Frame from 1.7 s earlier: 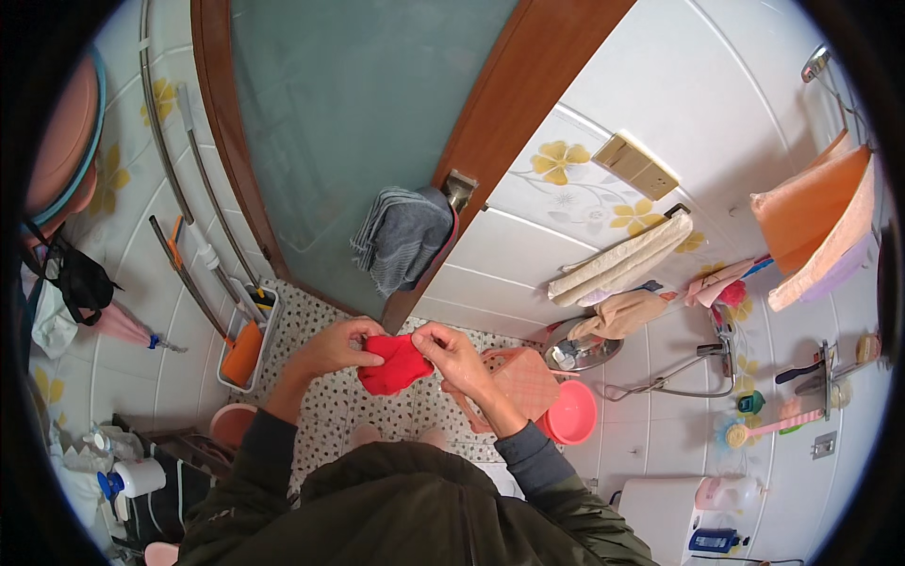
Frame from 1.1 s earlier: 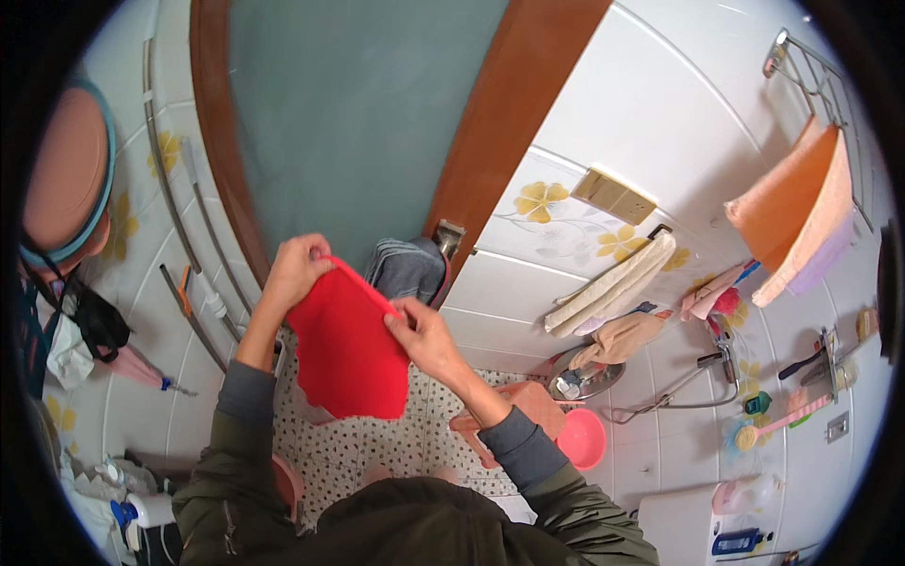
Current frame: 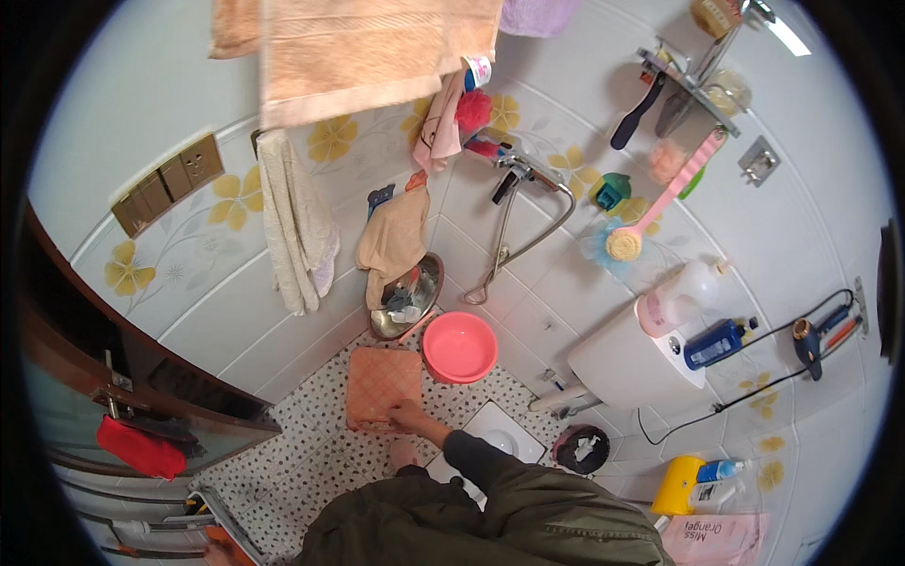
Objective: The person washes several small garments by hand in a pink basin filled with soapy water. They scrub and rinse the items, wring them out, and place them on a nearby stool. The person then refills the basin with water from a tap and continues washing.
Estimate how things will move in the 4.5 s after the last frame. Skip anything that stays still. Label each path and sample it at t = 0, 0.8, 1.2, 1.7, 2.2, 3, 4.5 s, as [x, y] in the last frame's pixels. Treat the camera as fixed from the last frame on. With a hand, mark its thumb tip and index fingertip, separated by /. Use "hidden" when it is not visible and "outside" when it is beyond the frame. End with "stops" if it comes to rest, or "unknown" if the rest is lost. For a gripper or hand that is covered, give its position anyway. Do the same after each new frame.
bright pink basin: [460, 347] [460, 347] [460, 347] [462, 349] [471, 353] [418, 427] outside
left hand: [199, 535]/[207, 538] [301, 527]/[300, 525] [378, 360]/[375, 352] [408, 330]/[410, 301] [416, 307]/[411, 297] [377, 487]/[365, 482] outside
right hand: [386, 411]/[385, 414] [421, 384]/[421, 389] [477, 388]/[477, 397] [477, 377]/[474, 381] [485, 385]/[480, 388] [475, 440]/[468, 434] outside

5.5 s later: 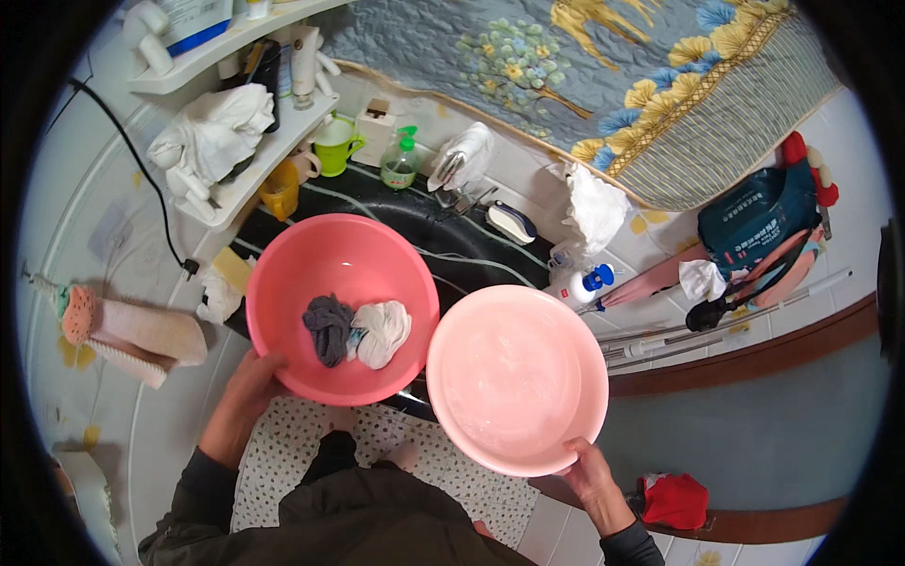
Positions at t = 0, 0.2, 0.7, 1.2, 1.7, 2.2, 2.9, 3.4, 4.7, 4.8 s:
bright pink basin: [342, 310] [375, 284] [401, 277] [397, 275] [396, 276] [402, 277] [402, 277] [402, 280] [355, 258] [351, 259]
pale pink basin: [518, 379] [519, 379] [499, 355] [489, 338] [491, 306] [503, 266] [489, 259] [573, 426] [497, 362] [491, 362]
left hand: [284, 358]/[293, 344] [320, 323]/[330, 314] [357, 307]/[360, 302] [358, 308]/[359, 303] [359, 305]/[360, 303] [359, 305]/[363, 303] [354, 302]/[361, 299] [341, 298]/[349, 296] [304, 291]/[306, 280] [303, 290]/[305, 280]
right hand: [568, 442]/[557, 434] [566, 448]/[555, 440] [553, 428]/[544, 428] [552, 405]/[541, 404] [564, 356]/[556, 359] [575, 299]/[589, 295] [540, 306]/[566, 288] [585, 491]/[575, 481] [490, 377]/[506, 380] [488, 377]/[503, 383]

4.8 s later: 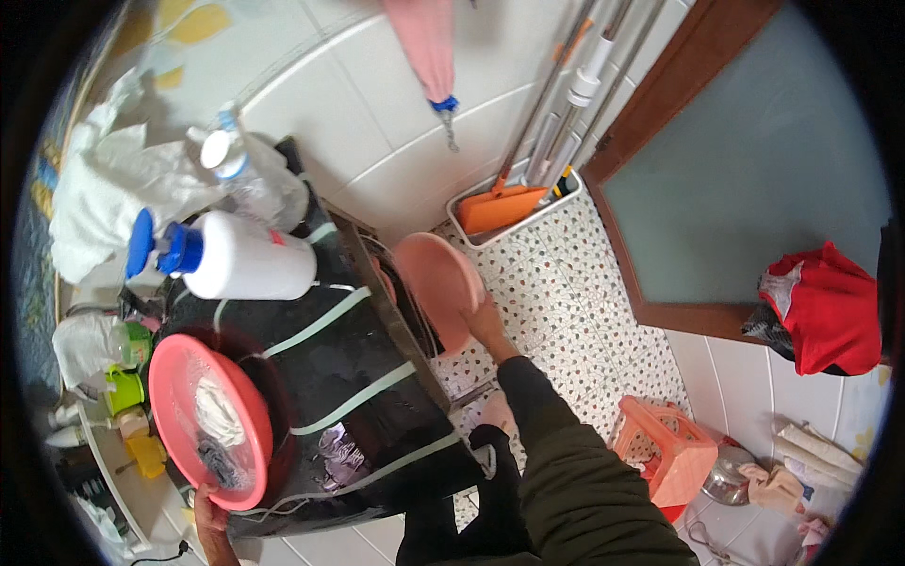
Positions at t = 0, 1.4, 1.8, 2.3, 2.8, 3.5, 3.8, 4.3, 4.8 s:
bright pink basin: [209, 422] [205, 465] outside outside [569, 492] [564, 465] stops
small dark gray garment: [218, 461] [218, 461] [218, 461] [218, 461] [218, 461] [218, 461] [218, 461] [218, 461] [570, 459]
small white garment with blue print: [218, 412] [218, 412] [218, 412] [218, 412] [218, 412] [218, 412] [218, 412] [569, 455] [557, 482]
left hand: [214, 489]/[213, 473] [201, 474]/[202, 456] [265, 548]/[266, 530] [506, 543]/[517, 525] [530, 464]/[537, 457] [531, 449]/[536, 444] [559, 432]/[562, 420] [560, 447]/[565, 433] [580, 454]/[573, 460]
right hand: [456, 307]/[484, 286] [252, 500]/[260, 475] outside outside [537, 513]/[544, 508] [548, 487]/[553, 483] [576, 467]/[580, 467] [548, 449]/[556, 444] [569, 461]/[576, 460]

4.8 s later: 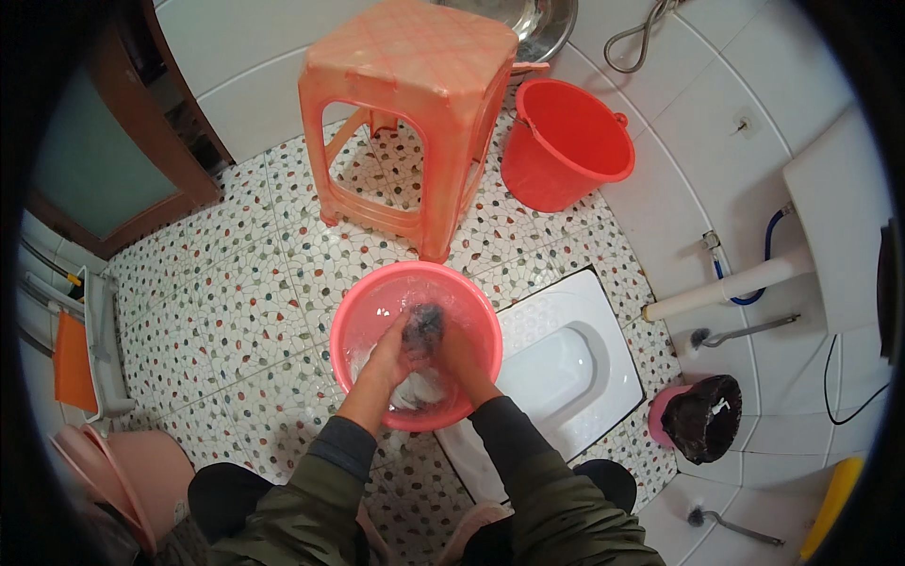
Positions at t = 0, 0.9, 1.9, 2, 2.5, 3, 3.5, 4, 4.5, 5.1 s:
small dark gray garment: [423, 328] [400, 320] [379, 324] [382, 331] [382, 324] [392, 330] [395, 320] [403, 319] [355, 324] [368, 335]
left hand: [404, 311]/[425, 323] [379, 311]/[387, 314] [382, 319]/[376, 296] [381, 325]/[374, 307] [374, 309]/[387, 312] [352, 312]/[372, 319] [355, 315]/[381, 320] [379, 315]/[396, 318] [389, 329]/[402, 332] [398, 333]/[404, 339]
right hand: [431, 330]/[437, 314] [427, 299]/[431, 298] [416, 312]/[417, 317] [414, 312]/[409, 322] [410, 314]/[406, 321] [424, 307]/[418, 308] [406, 308]/[403, 309] [421, 310]/[427, 318] [385, 340]/[394, 342] [401, 330]/[409, 334]

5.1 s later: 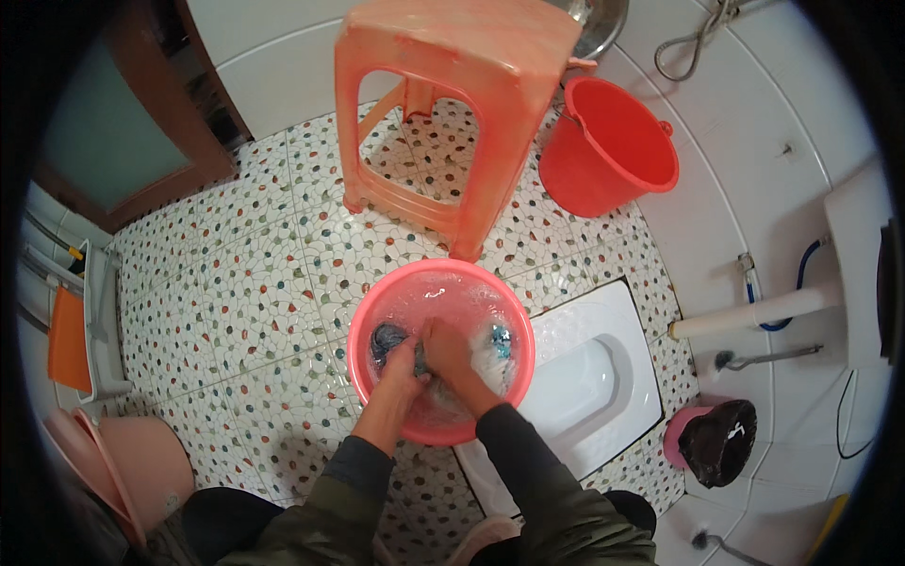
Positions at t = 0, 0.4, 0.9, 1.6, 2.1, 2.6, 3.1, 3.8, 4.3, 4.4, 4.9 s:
small dark gray garment: [399, 348] [372, 344] [387, 352] [390, 331] [413, 361] [387, 340] [402, 344] [412, 343] [398, 324] [404, 319] [404, 354]
left hand: [416, 332]/[422, 339] [401, 332]/[411, 335] [396, 330]/[404, 330] [380, 314]/[393, 318] [402, 330]/[421, 337] [366, 323]/[392, 326] [380, 316]/[401, 318] [399, 320]/[403, 315] [381, 336]/[387, 332] [385, 337]/[392, 334] [381, 307]/[405, 308]
right hand: [421, 329]/[428, 334] [384, 356]/[392, 362] [404, 340]/[407, 343] [398, 342]/[404, 331] [413, 321]/[421, 329] [374, 361]/[382, 358] [408, 331]/[414, 322] [430, 326]/[436, 331] [418, 328]/[421, 317] [425, 330]/[427, 318] [390, 347]/[394, 348]

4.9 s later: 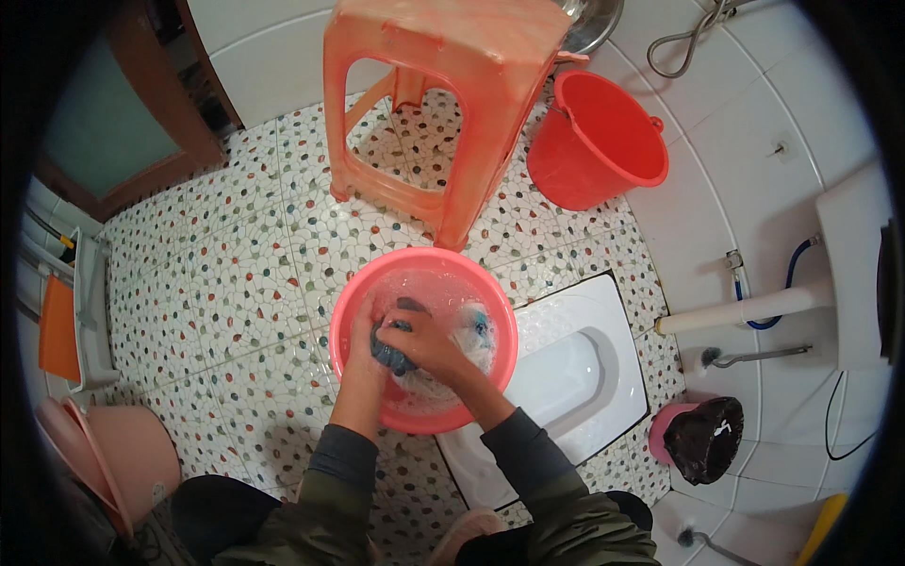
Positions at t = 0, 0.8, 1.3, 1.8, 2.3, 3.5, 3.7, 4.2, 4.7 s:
small dark gray garment: [394, 341] [376, 338] [397, 325] [395, 342] [394, 329] [441, 352] [387, 285] [401, 298] [440, 376]
left hand: [373, 294]/[398, 296] [365, 314]/[384, 309] [366, 309]/[381, 306] [384, 319]/[399, 314] [362, 285]/[367, 283] [423, 322]/[421, 314] [400, 298]/[396, 280] [390, 308]/[397, 292] [456, 369]/[455, 363]
right hand: [381, 333]/[385, 335] [363, 343]/[366, 348] [413, 302]/[419, 304] [400, 299]/[410, 306] [394, 325]/[400, 310] [484, 345]/[485, 336] [485, 344]/[491, 332] [492, 388]/[501, 371] [461, 330]/[438, 336]

